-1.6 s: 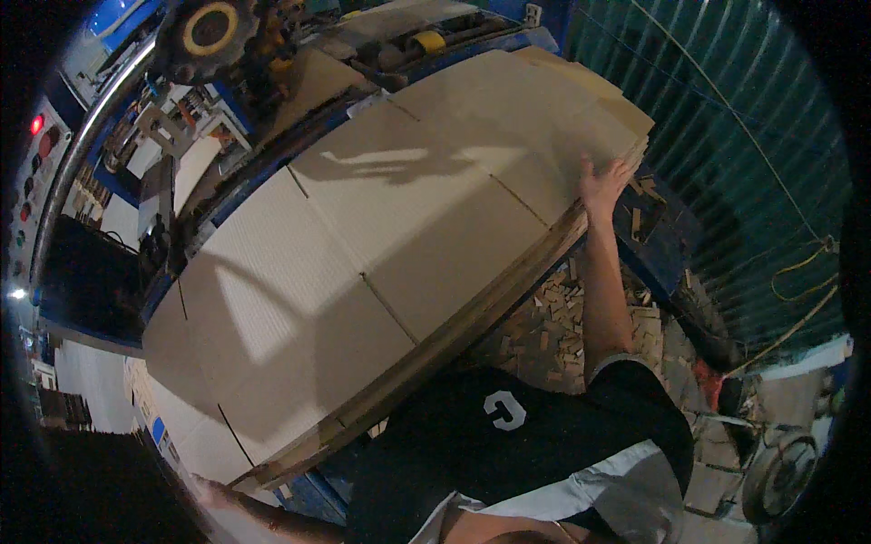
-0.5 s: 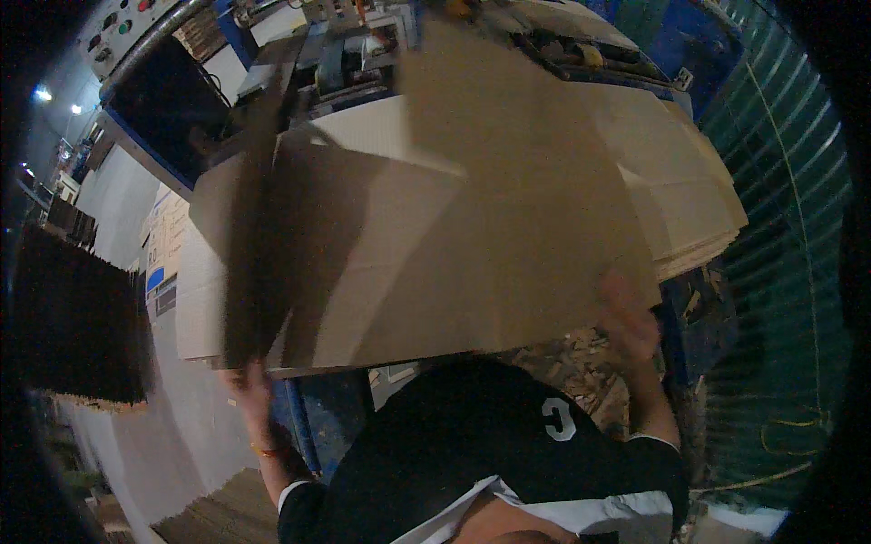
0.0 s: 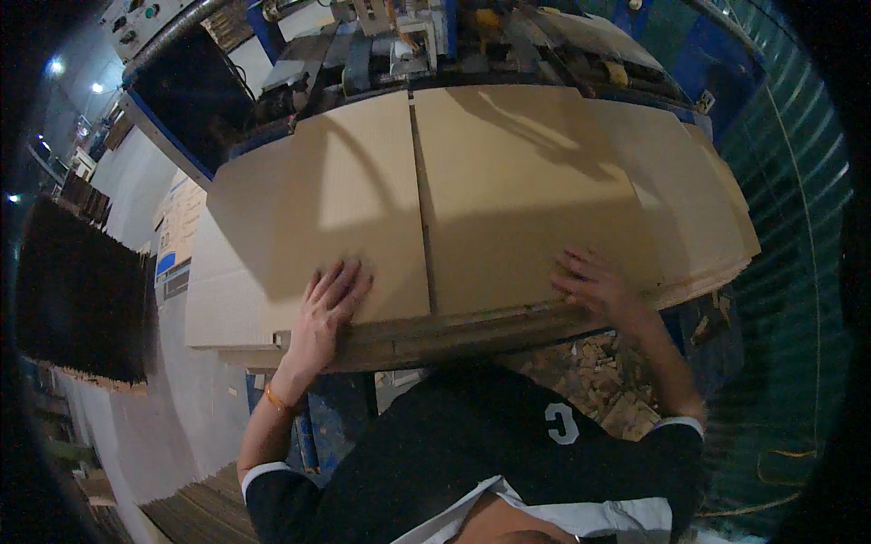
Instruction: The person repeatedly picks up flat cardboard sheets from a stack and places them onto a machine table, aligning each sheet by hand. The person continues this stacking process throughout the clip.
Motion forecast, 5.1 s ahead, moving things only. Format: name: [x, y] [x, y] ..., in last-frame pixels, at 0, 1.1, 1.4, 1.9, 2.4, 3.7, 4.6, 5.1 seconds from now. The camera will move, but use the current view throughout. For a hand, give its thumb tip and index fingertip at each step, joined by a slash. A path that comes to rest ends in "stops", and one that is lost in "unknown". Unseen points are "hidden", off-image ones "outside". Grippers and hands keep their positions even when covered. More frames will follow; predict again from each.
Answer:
cardboard sheet: [456, 204] [470, 50] hidden hidden hidden hidden hidden hidden
cardboard sheet: [674, 204] [575, 171] [546, 194] [500, 210] [458, 219] hidden hidden hidden
cardboard sheet: hidden hidden hidden hidden [234, 259] [472, 208] [509, 202] [466, 231]
left hand: [350, 307]/[369, 274] [207, 315]/[188, 309] [198, 317]/[184, 314] [180, 330]/[175, 317] [354, 334]/[375, 302] [223, 313]/[193, 309] [159, 296]/[162, 284] [355, 341]/[371, 305]
right hand: [569, 300]/[554, 277] [693, 241]/[723, 241] [688, 244]/[716, 252] [742, 285]/[763, 270] [589, 325]/[577, 303] [606, 380]/[610, 333] [735, 227]/[741, 215] [594, 343]/[577, 326]

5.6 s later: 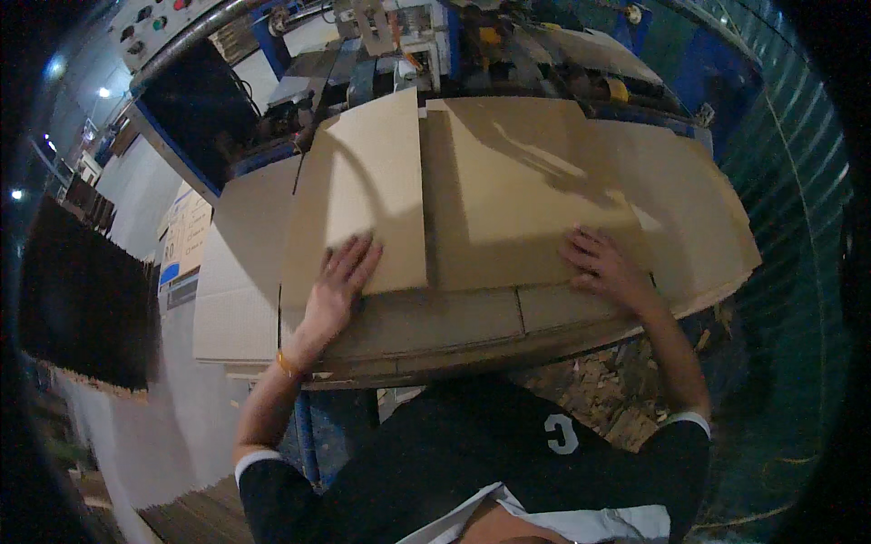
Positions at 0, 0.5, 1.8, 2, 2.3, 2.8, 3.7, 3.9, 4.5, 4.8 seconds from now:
cardboard sheet: [456, 197] [428, 116] hidden hidden hidden hidden hidden hidden hidden hidden
cardboard sheet: [456, 320] [456, 320] [391, 234] [409, 254] [452, 266] [454, 221] [415, 76] hidden hidden hidden
cardboard sheet: hidden hidden hidden hidden [240, 278] [240, 278] [397, 252] [398, 251] [379, 261] [411, 249]
left hand: [363, 283]/[377, 244] [375, 169]/[364, 132] [165, 268]/[133, 277] [189, 288]/[178, 274] [307, 363]/[302, 326] [358, 319]/[376, 284] [235, 311]/[205, 317] [254, 341]/[227, 344] [218, 312]/[187, 330] [198, 308]/[197, 298]
right hand: [573, 287]/[562, 254] [544, 157]/[538, 139] [735, 250]/[740, 246] [752, 246]/[759, 232] [614, 354]/[606, 344] [586, 316]/[575, 285] [685, 248]/[710, 238] [693, 264]/[716, 263] [743, 213]/[742, 211] [753, 225]/[767, 200]

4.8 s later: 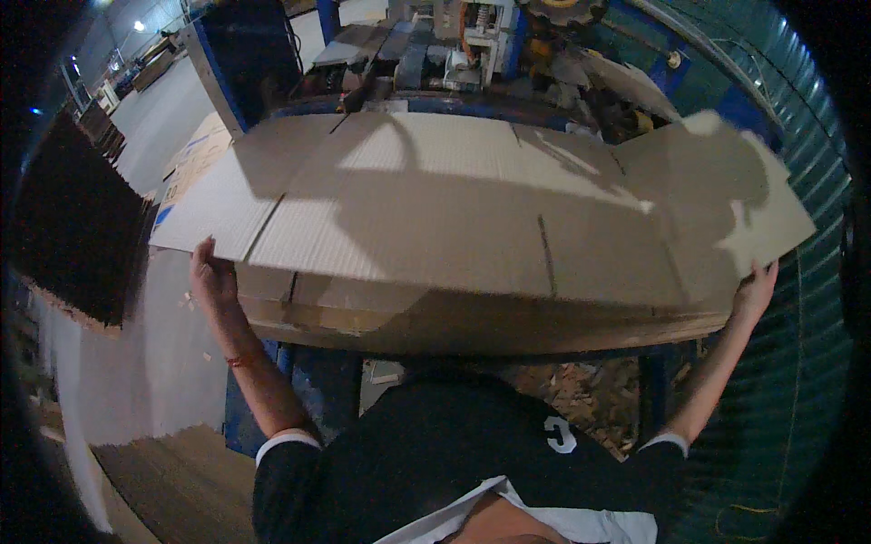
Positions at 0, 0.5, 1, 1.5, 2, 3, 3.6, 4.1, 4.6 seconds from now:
cardboard sheet: [470, 204] [490, 226] [492, 171] [497, 97] hidden hidden hidden hidden hidden
cardboard sheet: hidden [260, 222] [260, 222] [260, 222] [520, 233] [492, 247] [495, 191] [499, 175] [505, 97]
left hand: [205, 241]/[205, 232] [357, 311]/[391, 285] [375, 238]/[394, 194] [373, 168]/[356, 124] [221, 255]/[193, 260] [291, 308]/[286, 281] [367, 260]/[389, 229] [369, 229]/[380, 199] [345, 175]/[329, 138]
right hand: [747, 264]/[763, 245] [580, 351]/[567, 333] [583, 275]/[584, 234] [597, 206]/[614, 179] [681, 282]/[699, 289] [595, 358]/[595, 336] [577, 302]/[574, 263] [574, 272]/[570, 237] [570, 174]/[574, 152]

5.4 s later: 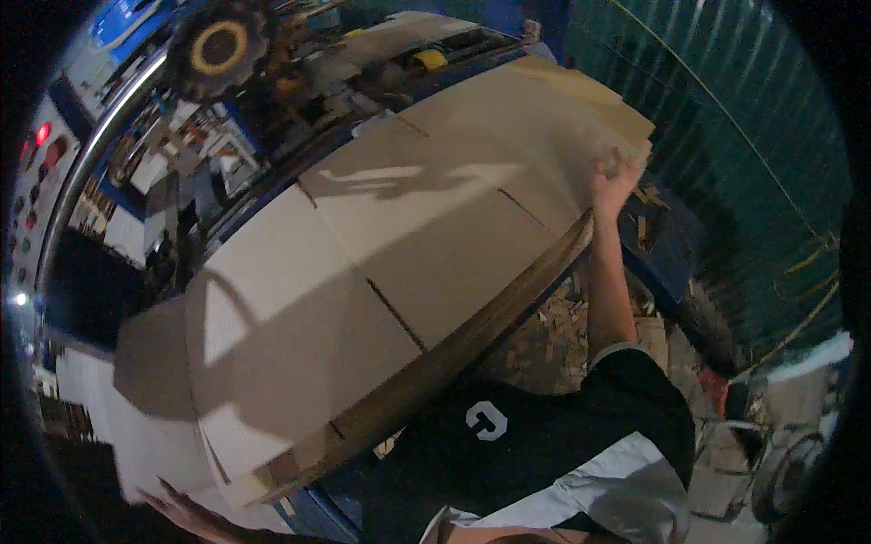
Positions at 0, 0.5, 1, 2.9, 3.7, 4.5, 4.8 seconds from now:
cardboard sheet: [374, 265] [331, 305] [352, 286] hidden hidden hidden hidden
brown cardboard sheet: hidden hidden [535, 148] [195, 130] hidden hidden hidden
cardboard sheet: hidden hidden hidden [278, 428] [308, 362] [361, 303] [336, 262]
left hand: [162, 484]/[135, 477] [181, 469]/[178, 464] [305, 437]/[302, 407] [323, 442]/[246, 433] [205, 502]/[201, 490] [320, 447]/[318, 413] [270, 404]/[262, 371]
right hand: [598, 161]/[620, 149] [637, 155]/[647, 133] [502, 309]/[476, 311] outside [642, 207]/[635, 190] [541, 323]/[518, 315] [499, 264]/[472, 243]

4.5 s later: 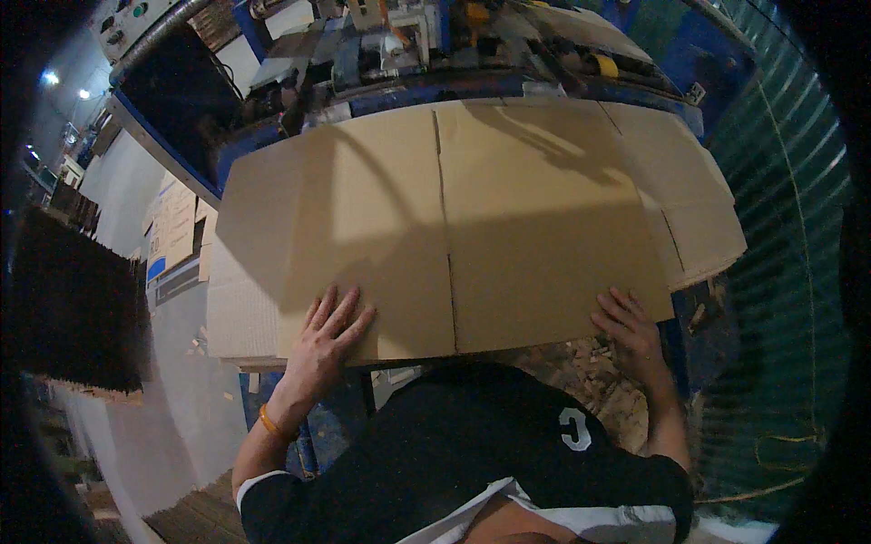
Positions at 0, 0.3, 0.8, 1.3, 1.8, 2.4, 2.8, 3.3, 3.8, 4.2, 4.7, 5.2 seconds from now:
cardboard sheet: [470, 231] [456, 184] [444, 123] [445, 48] hidden hidden hidden hidden hidden hidden hidden hidden
cardboard sheet: [248, 265] [248, 265] [248, 265] [534, 202] [500, 214] [484, 198] [470, 216] [456, 226] [442, 143] [418, 89] hidden hidden
cardboard sheet: hidden hidden hidden hidden hidden hidden hidden [229, 258] [229, 258] [229, 258] [417, 216] [445, 208]
left hand: [351, 344]/[373, 310] [323, 278]/[336, 242] [333, 169]/[331, 137] [229, 278]/[207, 265] [206, 355]/[205, 356] [202, 335]/[189, 336] [176, 317]/[167, 306] [345, 338]/[361, 309] [347, 236]/[356, 197] [339, 184]/[318, 141] [232, 323]/[204, 338] [205, 327]/[198, 331]
right hand: [606, 336]/[596, 318] [593, 268]/[582, 237] [541, 158]/[545, 146] [737, 237]/[750, 247] [735, 262]/[728, 255] [723, 241]/[720, 238] [753, 233]/[764, 219] [550, 345]/[535, 322] [563, 220]/[558, 172] [559, 161]/[556, 127] [683, 253]/[693, 242] [738, 203]/[748, 191]

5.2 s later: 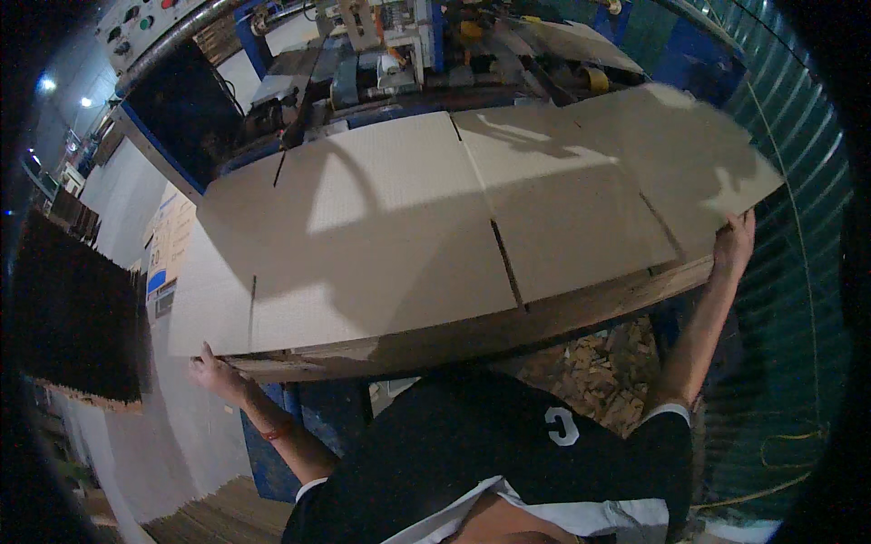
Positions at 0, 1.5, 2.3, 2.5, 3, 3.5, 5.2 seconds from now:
cardboard sheet: [442, 224] [413, 129] hidden hidden hidden hidden hidden
cardboard sheet: hidden [422, 255] [402, 242] [413, 222] [454, 240] [452, 194] hidden
cardboard sheet: hidden hidden hidden hidden [236, 264] [236, 264] [430, 245]
left hand: [207, 340]/[200, 344] [348, 184]/[340, 151] [237, 310]/[194, 327] [179, 327]/[160, 333] [299, 348]/[297, 321] [329, 304]/[343, 264] [202, 326]/[198, 313]
right hand: [731, 209]/[742, 196] [557, 166]/[553, 145] [676, 232]/[692, 224] [706, 233]/[711, 234] [619, 328]/[612, 321] [584, 275]/[573, 261] [645, 303]/[647, 287]

